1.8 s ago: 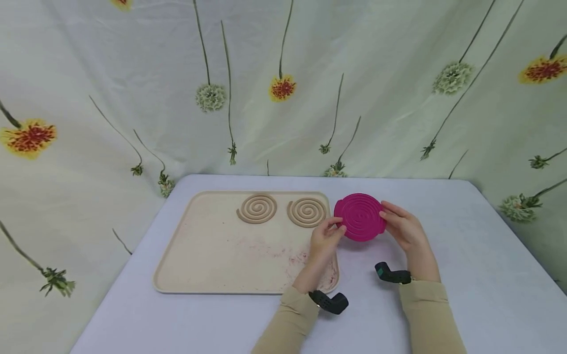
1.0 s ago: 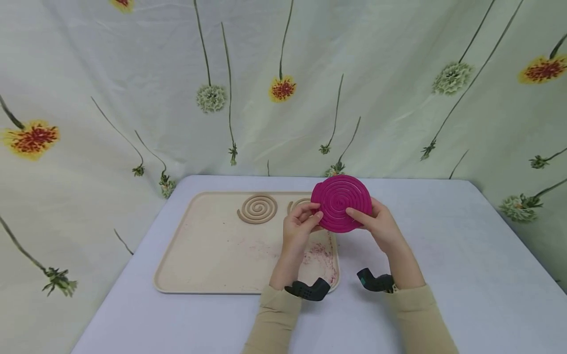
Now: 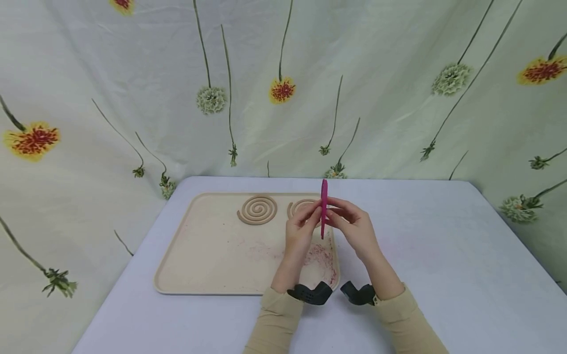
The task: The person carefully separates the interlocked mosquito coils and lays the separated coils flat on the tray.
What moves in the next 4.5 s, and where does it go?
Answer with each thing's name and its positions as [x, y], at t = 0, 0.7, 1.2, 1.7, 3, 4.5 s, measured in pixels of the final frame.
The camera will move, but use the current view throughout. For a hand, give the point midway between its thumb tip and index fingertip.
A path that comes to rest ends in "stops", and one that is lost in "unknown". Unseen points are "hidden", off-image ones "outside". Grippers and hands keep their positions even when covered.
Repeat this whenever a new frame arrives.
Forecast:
pink spiral mosquito coil: [323, 208] [325, 210] [324, 214] [324, 216] [317, 215] [308, 206]
pink spiral mosquito coil: [325, 208] [328, 210] [327, 214] [327, 216] [341, 210] [341, 205]
left hand: [309, 206] [311, 207] [311, 212] [312, 214] [294, 208] [288, 206]
right hand: [316, 206] [317, 206] [316, 208] [317, 208] [334, 202] [338, 202]

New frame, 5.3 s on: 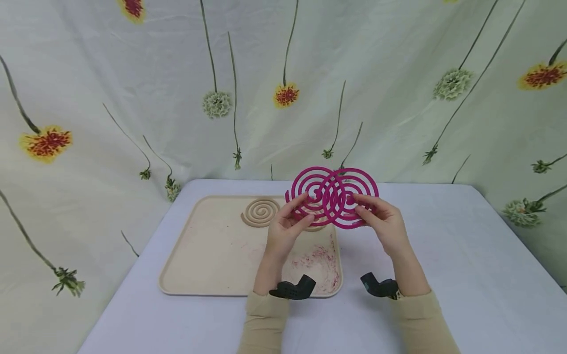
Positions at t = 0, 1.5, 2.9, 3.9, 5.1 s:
pink spiral mosquito coil: [316, 196] [308, 180] [314, 183] [316, 197] [317, 204]
pink spiral mosquito coil: [351, 198] [348, 182] [352, 193] [350, 209] [355, 207]
right hand: [344, 202] [332, 197] [348, 194] [341, 204] [349, 201]

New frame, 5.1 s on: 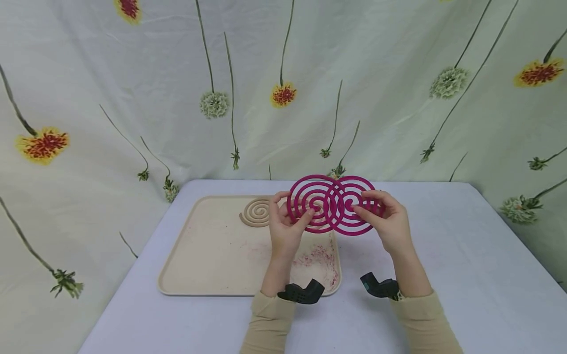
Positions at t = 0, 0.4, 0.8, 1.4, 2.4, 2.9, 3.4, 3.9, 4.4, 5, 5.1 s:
pink spiral mosquito coil: [315, 204] [310, 201] [310, 213] [309, 204] [313, 203] [314, 217] [317, 218] [311, 207] [312, 210] [322, 217] [323, 216]
pink spiral mosquito coil: [353, 206] [347, 201] [347, 219] [345, 205] [347, 199] [350, 220] [349, 213] [346, 198] [342, 204] [351, 209] [354, 203]
left hand: [290, 200] [287, 197] [289, 203] [284, 200] [287, 200] [287, 210] [293, 206] [289, 203] [289, 205] [300, 216] [300, 215]
right hand: [347, 199] [346, 198] [348, 212] [346, 201] [349, 198] [352, 208] [352, 202] [354, 200] [348, 200] [350, 199] [352, 196]

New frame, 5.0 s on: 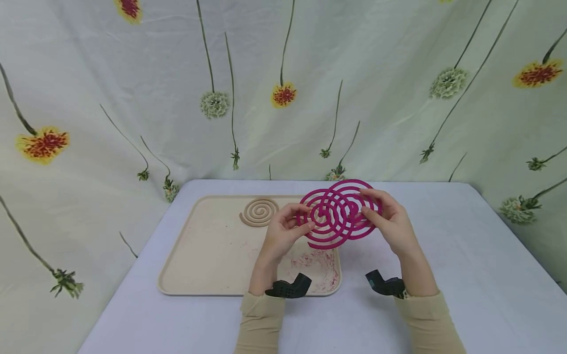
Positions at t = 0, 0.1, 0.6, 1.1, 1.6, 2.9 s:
pink spiral mosquito coil: [322, 217] [323, 215] [320, 201] [306, 209] [281, 220] [255, 246]
pink spiral mosquito coil: [351, 208] [354, 203] [356, 187] [348, 194] [328, 203] [307, 247]
left hand: [300, 216] [300, 215] [296, 205] [281, 211] [255, 217] [232, 238]
right hand: [350, 199] [353, 196] [355, 194] [345, 203] [335, 212] [315, 240]

